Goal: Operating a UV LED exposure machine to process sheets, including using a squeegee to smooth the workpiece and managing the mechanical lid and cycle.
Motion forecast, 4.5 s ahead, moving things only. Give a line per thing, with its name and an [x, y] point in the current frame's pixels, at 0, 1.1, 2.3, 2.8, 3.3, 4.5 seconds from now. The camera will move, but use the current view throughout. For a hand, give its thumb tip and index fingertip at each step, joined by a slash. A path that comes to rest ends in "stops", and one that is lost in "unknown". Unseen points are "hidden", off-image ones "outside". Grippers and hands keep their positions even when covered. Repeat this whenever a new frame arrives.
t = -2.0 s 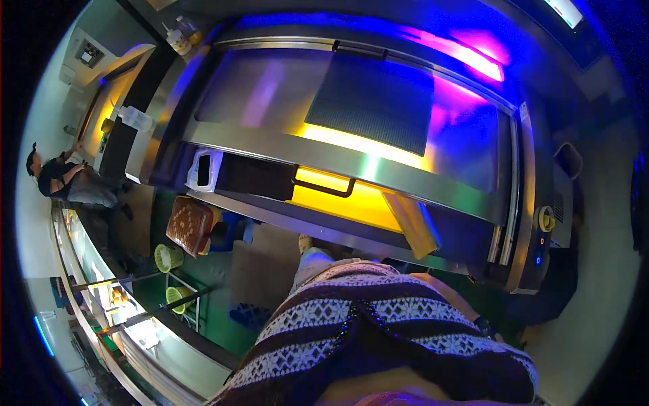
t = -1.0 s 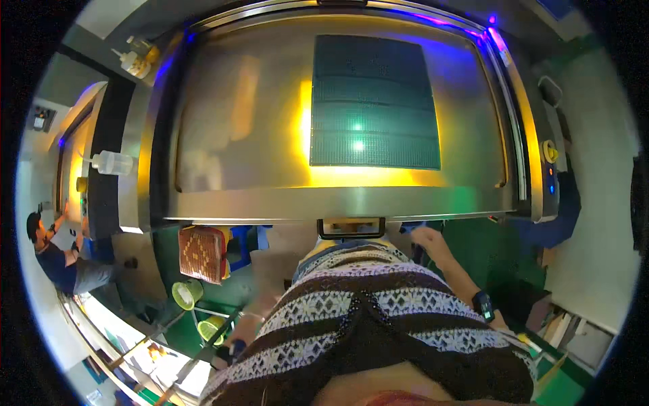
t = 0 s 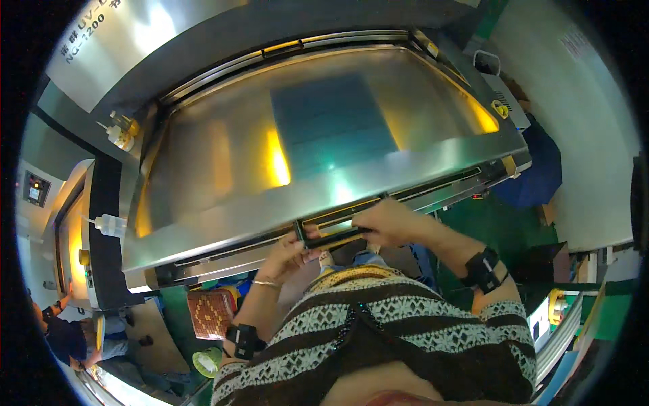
steel-framed lid with black handle: [309, 147] [484, 47] stops
dark green circuit panel: [330, 124] [342, 136] [443, 163] [520, 316] [515, 360] [515, 360]
blue sheet: hidden hidden [590, 334] [590, 334] [590, 334] [509, 208]
left hand: [300, 243]/[311, 230] [282, 193]/[279, 198] [351, 152]/[356, 153] [415, 183]/[421, 193] [405, 183]/[406, 190] [378, 167]/[385, 173]
right hand: [366, 237]/[362, 228] [403, 163]/[412, 158] [449, 236]/[449, 231] [432, 367]/[433, 367] [447, 375]/[450, 366] [479, 282]/[490, 276]

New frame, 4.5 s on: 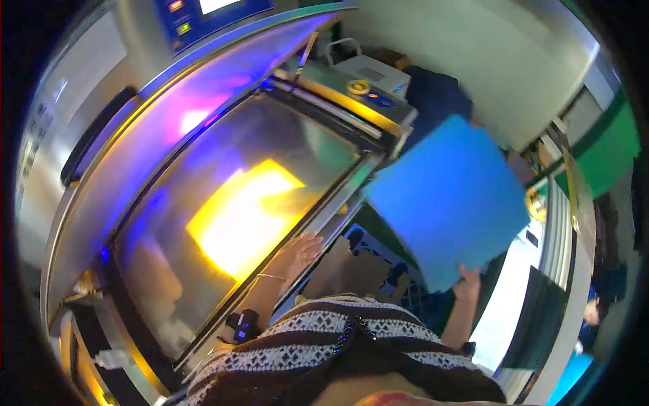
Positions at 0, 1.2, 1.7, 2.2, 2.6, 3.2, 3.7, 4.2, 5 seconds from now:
steel-framed lid with black handle: [172, 127] [172, 127] [172, 127] [135, 134] [168, 198] [224, 216] [233, 223] stops
blue sheet: [446, 198] [196, 241] stops
blue sheet: [454, 203] [267, 184] [263, 173] stops
left hand: [300, 238]/[311, 235] [193, 300]/[197, 302] [172, 309]/[166, 312] [118, 95]/[110, 109] [243, 205]/[234, 218] [306, 284]/[301, 279] [270, 265]/[261, 261] [281, 256]/[257, 238] [278, 259]/[256, 239]
right hand: [459, 267]/[465, 252] [296, 152]/[297, 155] [278, 137]/[277, 136] [140, 85]/[135, 70] [265, 195]/[257, 187] [318, 268]/[310, 263] [351, 245]/[347, 245] unknown

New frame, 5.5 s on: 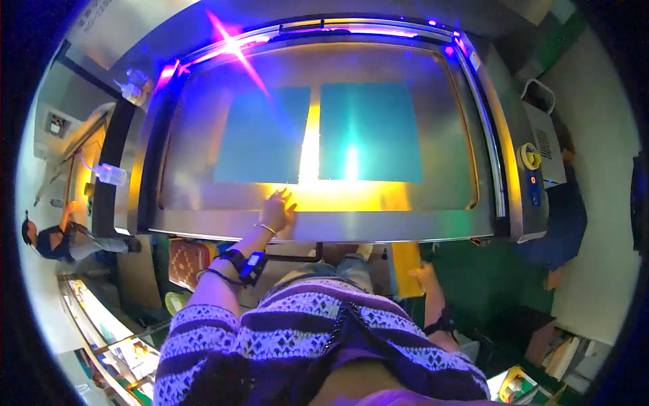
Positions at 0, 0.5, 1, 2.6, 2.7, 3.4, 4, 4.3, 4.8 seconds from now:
yellow squeegee: [408, 269] [458, 299] [389, 191] [381, 207] [381, 207] [377, 206] [383, 215] [386, 212] [387, 123]
left hand: [295, 205]/[291, 193] [255, 199]/[246, 189] [251, 197]/[239, 191] [248, 202]/[236, 197] [247, 203]/[235, 198] [249, 203]/[237, 199] [241, 207]/[234, 204] [240, 202]/[232, 199] [238, 213]/[230, 208]
right hand: [410, 270]/[411, 264] [431, 343]/[438, 335] [444, 205]/[438, 191] [412, 208]/[395, 197] [411, 208]/[394, 198] [412, 218]/[396, 198] [407, 227]/[390, 202] [407, 230]/[390, 203] [410, 124]/[398, 114]

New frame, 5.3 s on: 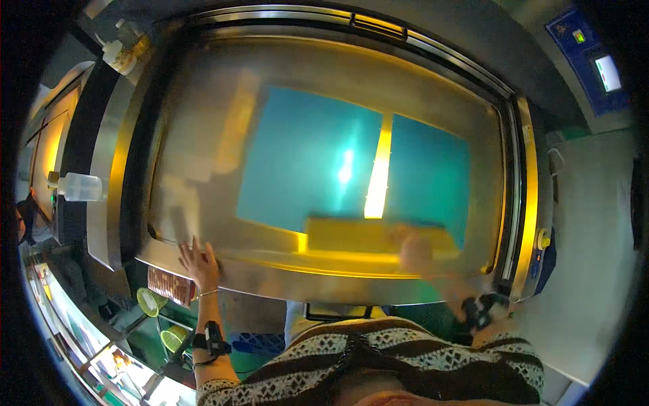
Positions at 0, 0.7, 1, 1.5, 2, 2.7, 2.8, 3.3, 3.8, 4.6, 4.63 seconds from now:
steel-framed lid with black handle: hidden hidden hidden hidden hidden hidden hidden [239, 77] [238, 89] [241, 133] [240, 135]
yellow squeegee: [380, 238] [336, 106] [303, 206] [270, 244] [267, 230] [278, 244] [302, 227] [324, 203] [334, 243] stops
left hand: [210, 246]/[198, 235] [211, 236]/[194, 225] [285, 217]/[274, 189] [246, 247]/[237, 235] [243, 233]/[237, 224] [261, 246]/[258, 234] [246, 247]/[241, 237] [215, 263]/[215, 261] [200, 178]/[210, 179] [229, 240]/[238, 240] [229, 242]/[238, 242]
right hand: [394, 251]/[387, 234] [359, 115]/[344, 99] [319, 207]/[310, 197] [456, 206]/[461, 207] [459, 204]/[465, 201] [311, 255]/[310, 242] [328, 242]/[328, 235] [313, 226]/[313, 214] [247, 165]/[243, 156] [260, 251]/[262, 243] [258, 254]/[262, 245]

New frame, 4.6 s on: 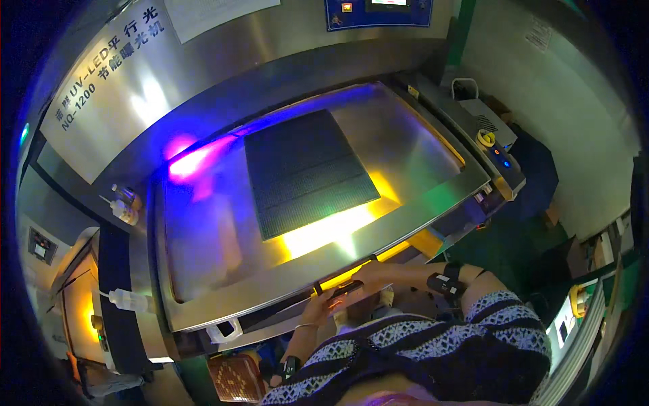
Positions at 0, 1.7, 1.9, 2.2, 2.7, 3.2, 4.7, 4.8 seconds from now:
steel-framed lid with black handle: [309, 193] [421, 68] stops
dark green circuit panel: [307, 173] [318, 183] [326, 191] [438, 226] [515, 354] [498, 390] hidden hidden
dark green circuit panel: hidden hidden hidden [561, 392] [561, 392] [546, 403] [381, 193] [377, 184]
left hand: [329, 289]/[336, 288] [256, 247]/[256, 254] [248, 252]/[251, 245] [331, 236]/[335, 230] [425, 240]/[427, 244] [412, 254]/[412, 257] [317, 236]/[318, 237] [319, 227]/[319, 229]
right hand: [361, 290]/[360, 282] [386, 207]/[378, 198] [380, 221]/[376, 218] [444, 303]/[453, 291] [478, 405]/[483, 404] outside [438, 206]/[434, 203] [432, 196]/[434, 192]

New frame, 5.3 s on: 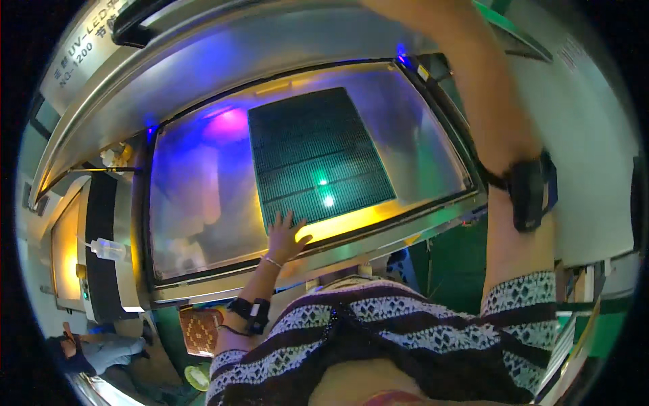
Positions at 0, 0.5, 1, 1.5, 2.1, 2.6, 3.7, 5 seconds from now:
steel-framed lid with black handle: [253, 46] [283, 124] [301, 187] stops
yellow squeegee: [398, 222] [398, 222] [398, 222] hidden hidden hidden [462, 259] [325, 217]
left hand: [309, 237]/[304, 216] [281, 253]/[290, 247] [304, 232]/[301, 218] [308, 244]/[300, 228] [299, 254]/[297, 233] [306, 252]/[301, 232] unknown
right hand: outside [292, 149]/[305, 132] [326, 282]/[318, 278] [371, 262]/[369, 260] [394, 245]/[397, 232] [395, 259]/[397, 245] [457, 287]/[461, 277] [379, 193]/[375, 186]

